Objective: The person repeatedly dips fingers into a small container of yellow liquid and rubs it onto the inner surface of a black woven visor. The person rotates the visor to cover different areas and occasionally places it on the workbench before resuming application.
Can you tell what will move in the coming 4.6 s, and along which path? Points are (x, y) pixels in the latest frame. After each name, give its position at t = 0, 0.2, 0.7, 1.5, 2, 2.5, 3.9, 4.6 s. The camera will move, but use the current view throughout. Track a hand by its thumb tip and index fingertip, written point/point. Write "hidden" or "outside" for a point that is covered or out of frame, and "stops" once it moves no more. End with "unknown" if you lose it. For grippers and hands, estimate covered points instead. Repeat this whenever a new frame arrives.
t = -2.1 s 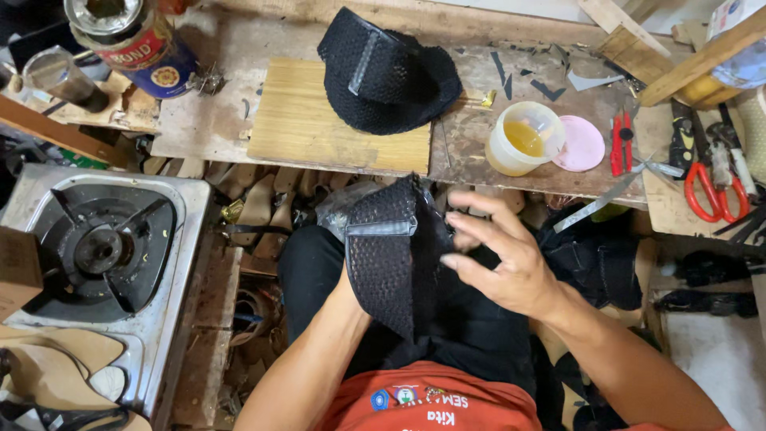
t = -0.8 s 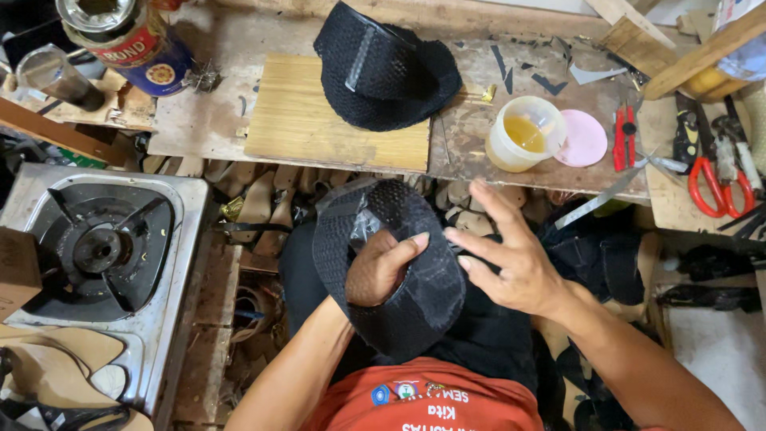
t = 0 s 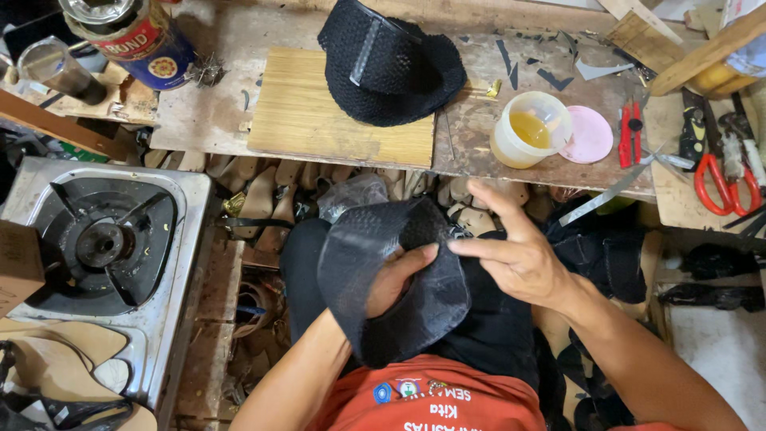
black woven mesh shoe upper (visor-like): (393, 278) (397, 276) (392, 275) (401, 280) (403, 277) (399, 287) (389, 274) (376, 278)
left hand: (432, 248)/(437, 255) (436, 247)/(429, 277) (428, 233)/(433, 243) (418, 237)/(436, 249) (419, 246)/(426, 259) (434, 261)/(416, 279) (412, 259)/(417, 287) (409, 247)/(418, 263)
right hand: (483, 251)/(453, 243) (484, 244)/(458, 230) (478, 227)/(457, 227) (503, 158)/(521, 121) (490, 251)/(470, 233) (485, 257)/(455, 248) (463, 260)/(461, 203) (503, 171)/(520, 134)

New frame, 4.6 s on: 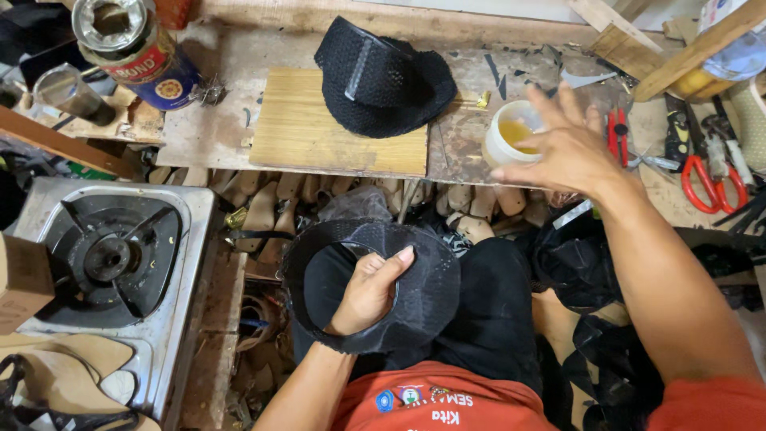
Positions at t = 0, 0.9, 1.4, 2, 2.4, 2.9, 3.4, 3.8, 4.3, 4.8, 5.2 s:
left hand: (408, 253)/(417, 269) (420, 269)/(424, 287) (418, 262)/(434, 256) (410, 260)/(425, 260) (411, 261)/(428, 259) (433, 296)/(449, 281) (423, 281)/(441, 274) (416, 268)/(433, 266) (420, 268)/(438, 262) (367, 224)/(374, 216) (377, 244)/(386, 230)
right hand: (496, 177)/(511, 141) (474, 242)/(443, 235) (460, 265)/(447, 223) (495, 170)/(508, 138) (491, 253)/(480, 227) (473, 267)/(445, 264) (479, 275)/(458, 272) (480, 264)/(466, 260) (483, 250)/(462, 244) (503, 157)/(516, 130) (516, 153)/(529, 148)

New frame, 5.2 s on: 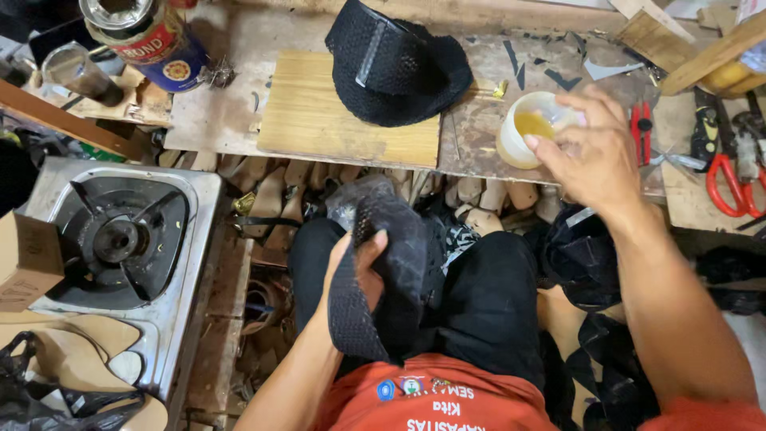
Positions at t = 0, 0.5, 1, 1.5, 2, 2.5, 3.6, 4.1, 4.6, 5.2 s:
black woven mesh shoe upper (visor-like): (381, 275) (405, 299) (407, 300) (402, 293) (406, 285) (405, 284) (412, 292) (413, 291) (405, 281) (422, 296)
left hand: (383, 236)/(393, 222) (423, 254)/(439, 236) (425, 263)/(437, 241) (412, 247)/(424, 228) (419, 242)/(428, 241) (415, 245)/(423, 236) (425, 253)/(439, 241) (430, 248)/(435, 254) (418, 240)/(427, 233) (445, 259)/(450, 248)
right hand: (531, 146)/(545, 141) (481, 236)/(459, 222) (475, 229)/(450, 215) (476, 240)/(452, 223) (484, 205)/(485, 177) (528, 155)/(541, 152) (482, 242)/(454, 224) (492, 209)/(492, 180) (534, 145)/(549, 144) (482, 242)/(459, 226)

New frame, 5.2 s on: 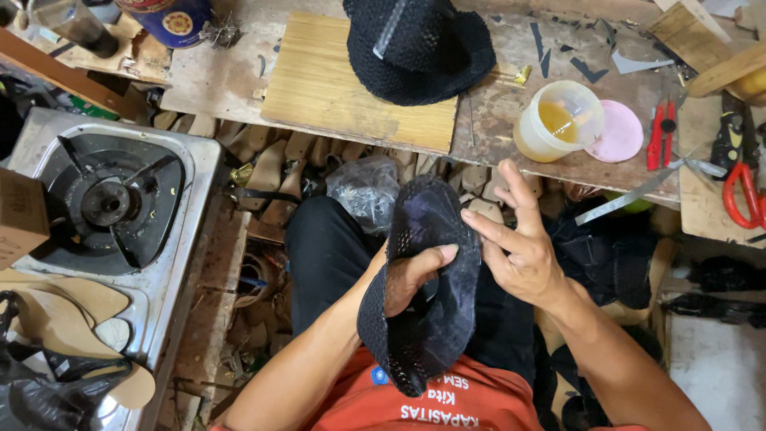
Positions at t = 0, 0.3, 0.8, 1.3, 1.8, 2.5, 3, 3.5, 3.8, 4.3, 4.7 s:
black woven mesh shoe upper (visor-like): (421, 285) (414, 279) (411, 269) (410, 255) (398, 258) (408, 252) (407, 250) (401, 235) (393, 248) (388, 245) (389, 231)
left hand: (448, 249)/(454, 238) (447, 245)/(450, 245) (440, 232)/(448, 226) (430, 224)/(437, 223) (430, 238)/(440, 247) (448, 227)/(461, 249) (441, 223)/(458, 232) (431, 205)/(445, 210) (441, 227)/(444, 214) (429, 213)/(438, 202) (436, 202)/(444, 190)
right hand: (487, 234)/(466, 216) (489, 234)/(475, 226) (484, 238)/(464, 237) (458, 263)/(462, 218) (521, 156)/(544, 114) (478, 248)/(467, 223) (492, 249)/(469, 235) (473, 250)/(472, 228) (473, 235)/(479, 189) (545, 154)/(562, 140) (484, 245)/(479, 220)

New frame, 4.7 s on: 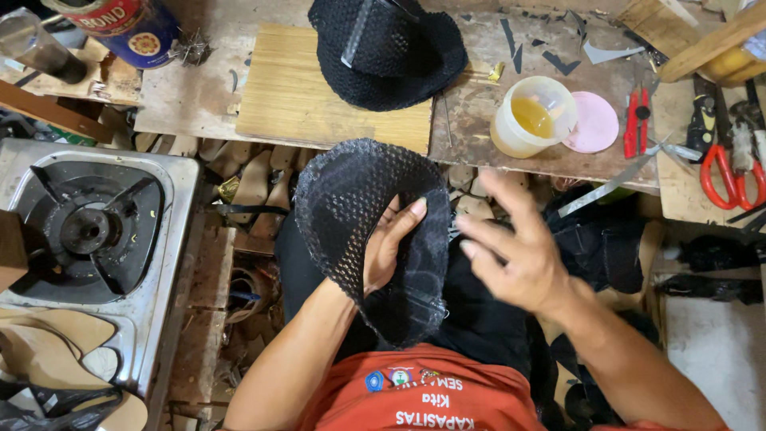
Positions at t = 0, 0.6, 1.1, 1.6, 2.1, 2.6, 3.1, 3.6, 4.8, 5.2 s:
black woven mesh shoe upper (visor-like): (376, 237) (412, 257) (403, 239) (387, 258) (354, 293) (347, 213) (360, 272) (351, 260) (391, 285) (381, 259)
left hand: (419, 206)/(428, 192) (444, 221)/(453, 195) (441, 205)/(451, 196) (439, 225)/(445, 215) (422, 224)/(434, 222) (416, 224)/(424, 228) (426, 215)/(436, 221) (428, 208)/(441, 201) (438, 220)/(452, 222) (433, 207)/(448, 198)
right hand: (471, 245)/(462, 221) (478, 231)/(463, 208) (481, 239)/(463, 223) (466, 252)/(479, 193) (512, 169)/(527, 135) (511, 144)/(530, 138) (471, 238)/(463, 212) (479, 257)/(452, 246) (484, 241)/(465, 232) (480, 265)/(461, 262)

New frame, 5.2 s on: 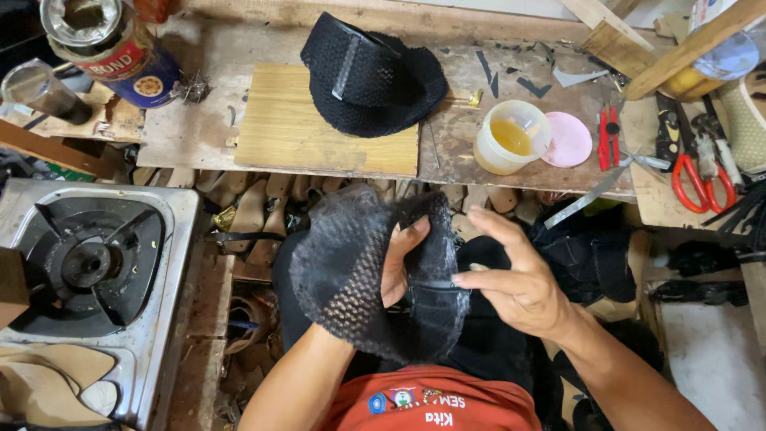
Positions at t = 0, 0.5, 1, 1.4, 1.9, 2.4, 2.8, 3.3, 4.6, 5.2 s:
black woven mesh shoe upper (visor-like): (378, 278) (377, 279) (368, 263) (350, 244) (387, 240) (580, 306) (563, 410) (548, 381) hidden hidden
left hand: (426, 224)/(439, 215) (419, 227)/(429, 232) (407, 207)/(420, 207) (413, 216)/(426, 218) (426, 233)/(432, 236) (392, 138)/(391, 137) (384, 140)/(385, 137) (396, 151)/(396, 147) (352, 75)/(333, 57) (325, 114)/(313, 104)
right hand: (475, 278)/(456, 275) (472, 278)/(452, 270) (452, 303)/(460, 241) (429, 296)/(461, 241) (456, 302)/(486, 262) (611, 365)/(672, 350) outside (542, 397)/(583, 375) (479, 313)/(485, 284) (465, 308)/(466, 285)

